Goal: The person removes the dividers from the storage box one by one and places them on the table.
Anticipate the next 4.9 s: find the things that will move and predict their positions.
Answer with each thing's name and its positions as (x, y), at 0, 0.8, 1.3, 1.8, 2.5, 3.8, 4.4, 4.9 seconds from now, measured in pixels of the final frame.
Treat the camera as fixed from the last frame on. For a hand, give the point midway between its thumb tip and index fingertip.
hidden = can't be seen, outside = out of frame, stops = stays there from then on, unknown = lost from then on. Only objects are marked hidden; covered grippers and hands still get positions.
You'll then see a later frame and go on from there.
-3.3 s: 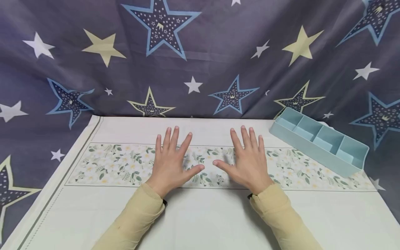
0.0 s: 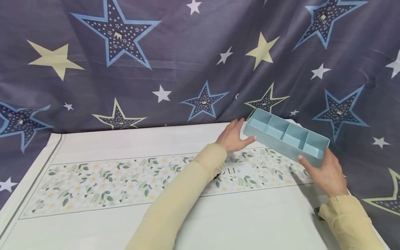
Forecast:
light blue storage box: (286, 138) (287, 137) (287, 138) (287, 139) (285, 140) (285, 142) (280, 141) (277, 141)
light blue plastic divider: (268, 124) (268, 124) (268, 123) (267, 124) (265, 127) (264, 128) (260, 129) (257, 130)
left hand: (243, 127) (247, 123) (250, 123) (246, 124) (244, 129) (242, 129) (238, 130) (235, 131)
right hand: (308, 151) (312, 152) (316, 153) (317, 154) (318, 157) (317, 158) (313, 156) (311, 156)

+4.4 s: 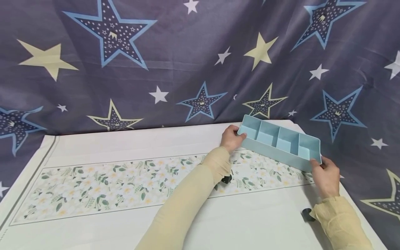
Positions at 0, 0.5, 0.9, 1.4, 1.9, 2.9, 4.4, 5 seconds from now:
light blue storage box: (279, 142) (276, 142) (274, 143) (270, 143) (266, 144) (258, 143) (249, 145) (246, 145)
light blue plastic divider: (258, 130) (255, 131) (253, 131) (249, 132) (244, 133) (237, 133) (228, 135) (224, 136)
left hand: (236, 131) (233, 132) (231, 133) (227, 135) (223, 135) (215, 138) (206, 142) (203, 142)
right hand: (311, 157) (309, 157) (307, 157) (304, 156) (299, 155) (292, 153) (283, 152) (279, 151)

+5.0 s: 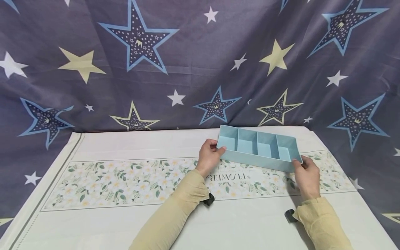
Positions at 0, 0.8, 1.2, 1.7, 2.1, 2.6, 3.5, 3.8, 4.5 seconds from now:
light blue storage box: (259, 149) (254, 148) (252, 148) (249, 148) (247, 148) (244, 148) (238, 147) (235, 147) (232, 147)
light blue plastic divider: (237, 139) (232, 139) (230, 139) (227, 139) (225, 139) (222, 140) (217, 140) (214, 140) (210, 140)
left hand: (216, 144) (212, 145) (210, 146) (207, 146) (205, 147) (201, 147) (196, 148) (194, 148) (190, 149)
right hand: (293, 157) (288, 155) (287, 155) (283, 154) (281, 153) (277, 152) (272, 151) (269, 151) (264, 149)

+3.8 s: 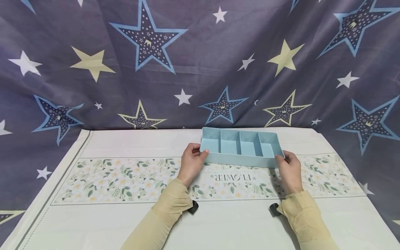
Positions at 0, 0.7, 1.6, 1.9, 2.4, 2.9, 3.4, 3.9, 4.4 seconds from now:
light blue storage box: (241, 148) (237, 147) (231, 147) (228, 148) (225, 148) (221, 148) (219, 148) (215, 148) (210, 148)
light blue plastic divider: (220, 140) (215, 140) (209, 141) (206, 142) (204, 142) (200, 143) (198, 143) (194, 143) (190, 143)
left hand: (200, 148) (195, 148) (189, 150) (186, 150) (182, 151) (179, 151) (176, 151) (172, 152) (168, 152)
right hand: (276, 152) (271, 150) (263, 150) (261, 150) (258, 150) (254, 149) (251, 149) (248, 149) (243, 148)

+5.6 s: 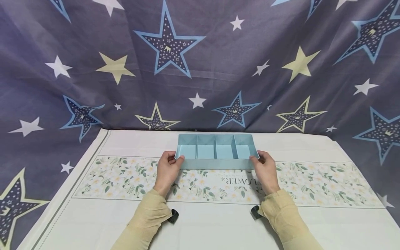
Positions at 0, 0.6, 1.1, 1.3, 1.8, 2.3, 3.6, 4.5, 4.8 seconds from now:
left hand: (175, 154) (175, 154) (175, 154) (175, 154) (175, 154) (175, 154) (179, 148) (192, 145) (193, 146)

